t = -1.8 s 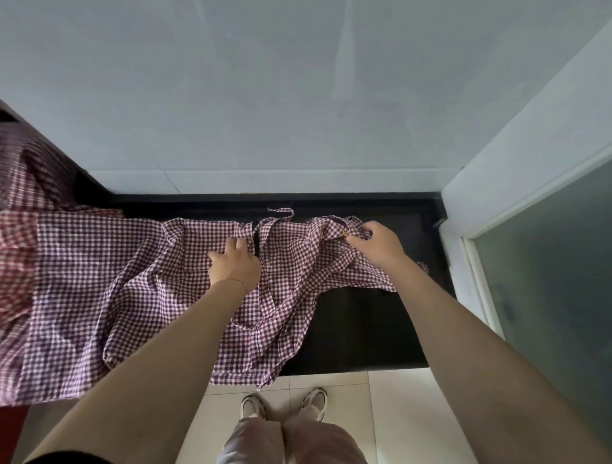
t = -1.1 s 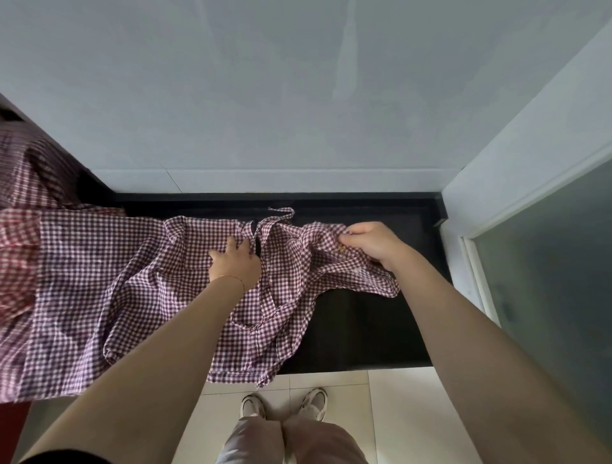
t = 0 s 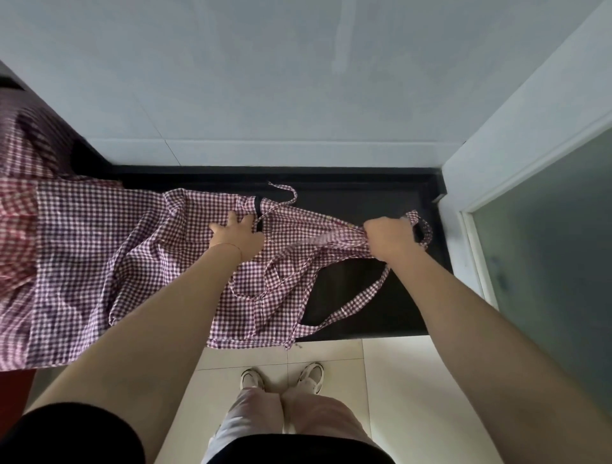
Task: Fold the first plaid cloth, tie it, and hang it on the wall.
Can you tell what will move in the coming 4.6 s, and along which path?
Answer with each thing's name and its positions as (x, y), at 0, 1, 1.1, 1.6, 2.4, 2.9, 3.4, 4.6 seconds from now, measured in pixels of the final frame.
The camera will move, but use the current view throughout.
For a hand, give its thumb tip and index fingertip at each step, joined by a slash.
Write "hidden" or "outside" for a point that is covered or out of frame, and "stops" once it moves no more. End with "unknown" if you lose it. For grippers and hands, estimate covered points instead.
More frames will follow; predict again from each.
purple and white plaid apron: (196, 244) (188, 253) (183, 255) (182, 267) (191, 267) (197, 271) (198, 258) (190, 267)
left hand: (257, 232)/(249, 213) (241, 238)/(235, 218) (232, 247)/(230, 228) (250, 286)/(241, 247) (251, 307)/(249, 306) (245, 339)/(248, 330) (267, 303)/(264, 294) (257, 279)/(246, 284)
right hand: (368, 239)/(366, 235) (335, 238)/(340, 246) (379, 204)/(383, 198) (273, 310)/(282, 288) (303, 295)/(302, 296) (307, 347)/(305, 337) (323, 291)/(318, 289) (298, 293)/(315, 301)

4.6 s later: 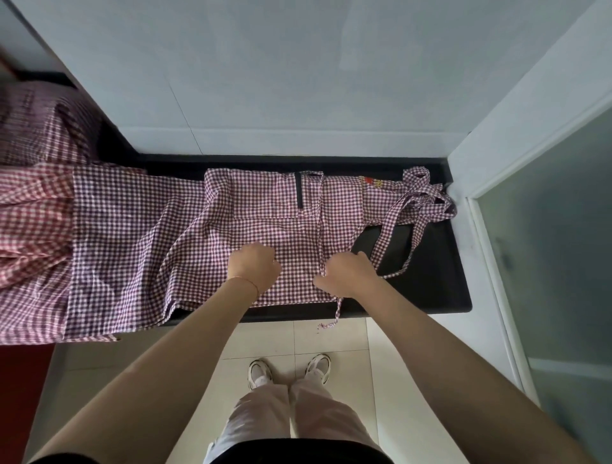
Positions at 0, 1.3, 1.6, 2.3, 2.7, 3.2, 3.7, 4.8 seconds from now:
purple and white plaid apron: (215, 247) (249, 254) (218, 256) (217, 237) (199, 230) (206, 232) (206, 229) (214, 235)
left hand: (276, 259)/(266, 265) (250, 235)/(226, 207) (227, 243)/(190, 201) (317, 226)/(304, 207) (283, 204)/(252, 204) (333, 236)/(320, 195) (331, 227)/(315, 191) (330, 208)/(331, 186)
right hand: (315, 272)/(331, 280) (311, 255)/(321, 212) (288, 243)/(297, 209) (404, 196)/(403, 187) (406, 197)/(410, 208) (386, 197)/(389, 200) (424, 202)/(416, 203) (392, 196)/(405, 195)

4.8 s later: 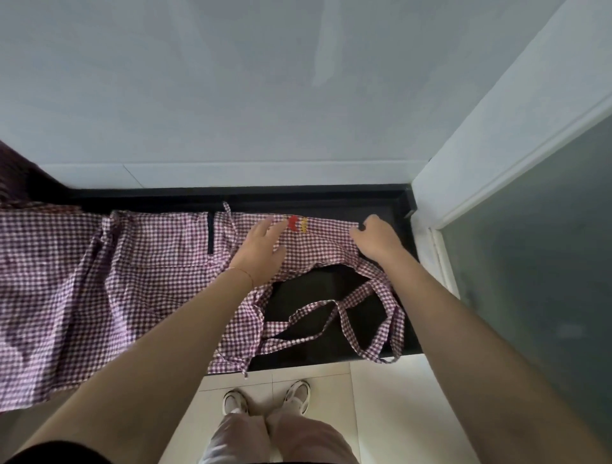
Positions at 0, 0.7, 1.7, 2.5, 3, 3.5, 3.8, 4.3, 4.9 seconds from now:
purple and white plaid apron: (148, 282) (168, 284) (159, 287) (167, 288) (204, 274) (217, 284) (208, 292) (207, 289) (216, 249)
left hand: (282, 245)/(285, 220) (270, 286)/(236, 230) (285, 302)/(285, 302) (254, 310)/(238, 261) (260, 298)/(260, 259) (214, 352)/(194, 338) (183, 375)/(192, 341) (136, 347)/(143, 335) (135, 240)/(135, 248)
right hand: (350, 228)/(367, 226) (300, 239)/(312, 210) (286, 242)/(283, 249) (268, 295)/(270, 283) (330, 315)/(333, 266) (240, 358)/(233, 311) (246, 371)/(233, 327) (275, 334)/(279, 322) (287, 238)/(296, 240)

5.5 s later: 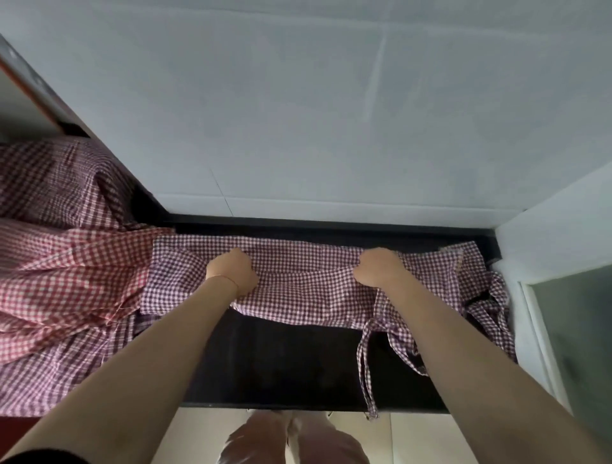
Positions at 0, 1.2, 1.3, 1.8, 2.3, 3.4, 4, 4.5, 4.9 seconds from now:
purple and white plaid apron: (301, 282) (306, 290) (306, 292) (291, 288) (287, 287) (284, 298) (277, 296) (290, 289) (314, 290)
left hand: (252, 267)/(243, 268) (323, 314)/(330, 267) (321, 316)/(328, 267) (321, 305)/(310, 258) (353, 300)/(344, 252) (370, 280)/(368, 276) (366, 308)/(351, 276) (385, 311)/(375, 263) (387, 301)/(379, 269)
right hand: (358, 266)/(363, 268) (404, 294)/(409, 293) (423, 282)/(425, 282) (433, 292)/(443, 294) (480, 216)/(515, 209) (445, 266)/(447, 258) (445, 287)/(445, 277) (386, 282)/(395, 255) (437, 285)/(440, 270)

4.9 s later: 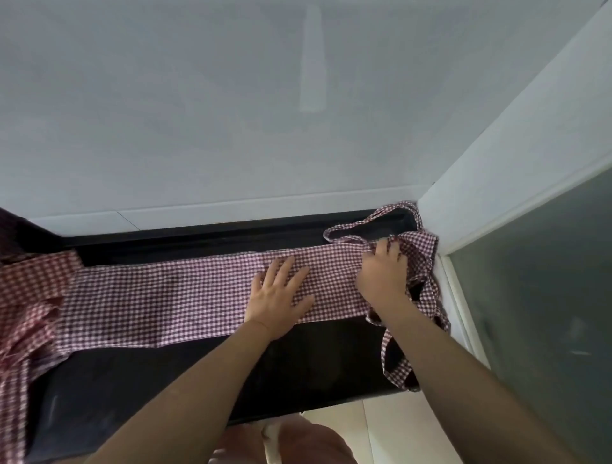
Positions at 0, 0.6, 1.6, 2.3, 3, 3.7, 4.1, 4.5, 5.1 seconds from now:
purple and white plaid apron: (239, 295) (249, 294) (236, 302) (242, 297) (229, 298) (214, 304) (224, 306) (242, 304) (255, 307)
left hand: (313, 294)/(304, 262) (187, 306)/(159, 280) (85, 306)/(86, 289) (115, 282)/(113, 279) (152, 304)/(152, 273) (134, 309)/(117, 280) (277, 306)/(272, 266) (345, 290)/(335, 304) (371, 285)/(379, 300)
right hand: (364, 269)/(368, 253) (300, 277)/(306, 250) (163, 296)/(165, 267) (173, 278)/(181, 265) (165, 295)/(169, 280) (213, 306)/(228, 278) (355, 291)/(377, 266) (374, 294)/(397, 287) (413, 309)/(434, 293)

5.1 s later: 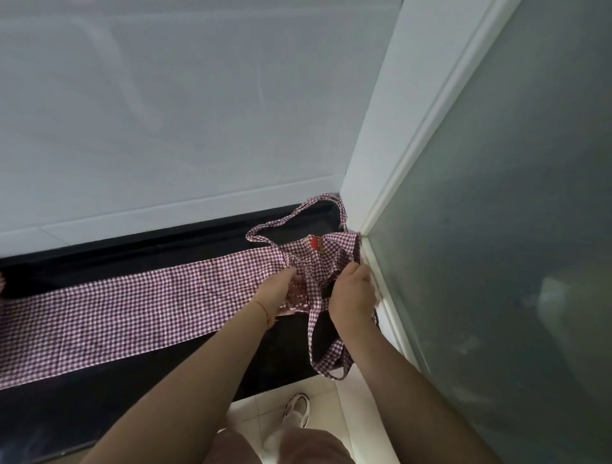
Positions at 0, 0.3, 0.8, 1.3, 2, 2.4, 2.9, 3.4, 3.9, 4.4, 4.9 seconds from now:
purple and white plaid apron: (182, 303) (166, 305) (137, 305) (137, 304) (129, 301) (129, 303) (128, 304) (145, 315) stops
left hand: (294, 271)/(304, 284) (263, 279)/(262, 279) (212, 292)/(198, 282) (243, 294)/(204, 269) (239, 298)/(192, 266) (241, 299)/(193, 266) (241, 298)/(191, 268) (259, 278)/(255, 274) (314, 270)/(309, 270) (312, 288)/(321, 267) (292, 263)/(297, 255)
right hand: (339, 289)/(358, 272) (341, 301)/(346, 294) (321, 270)/(324, 264) (330, 273)/(336, 269) (339, 277)/(337, 275) (295, 311)/(306, 264) (332, 286)/(337, 277) (333, 258)/(336, 240) (314, 244)/(304, 254) (307, 250)/(308, 264) (290, 265)/(310, 257)

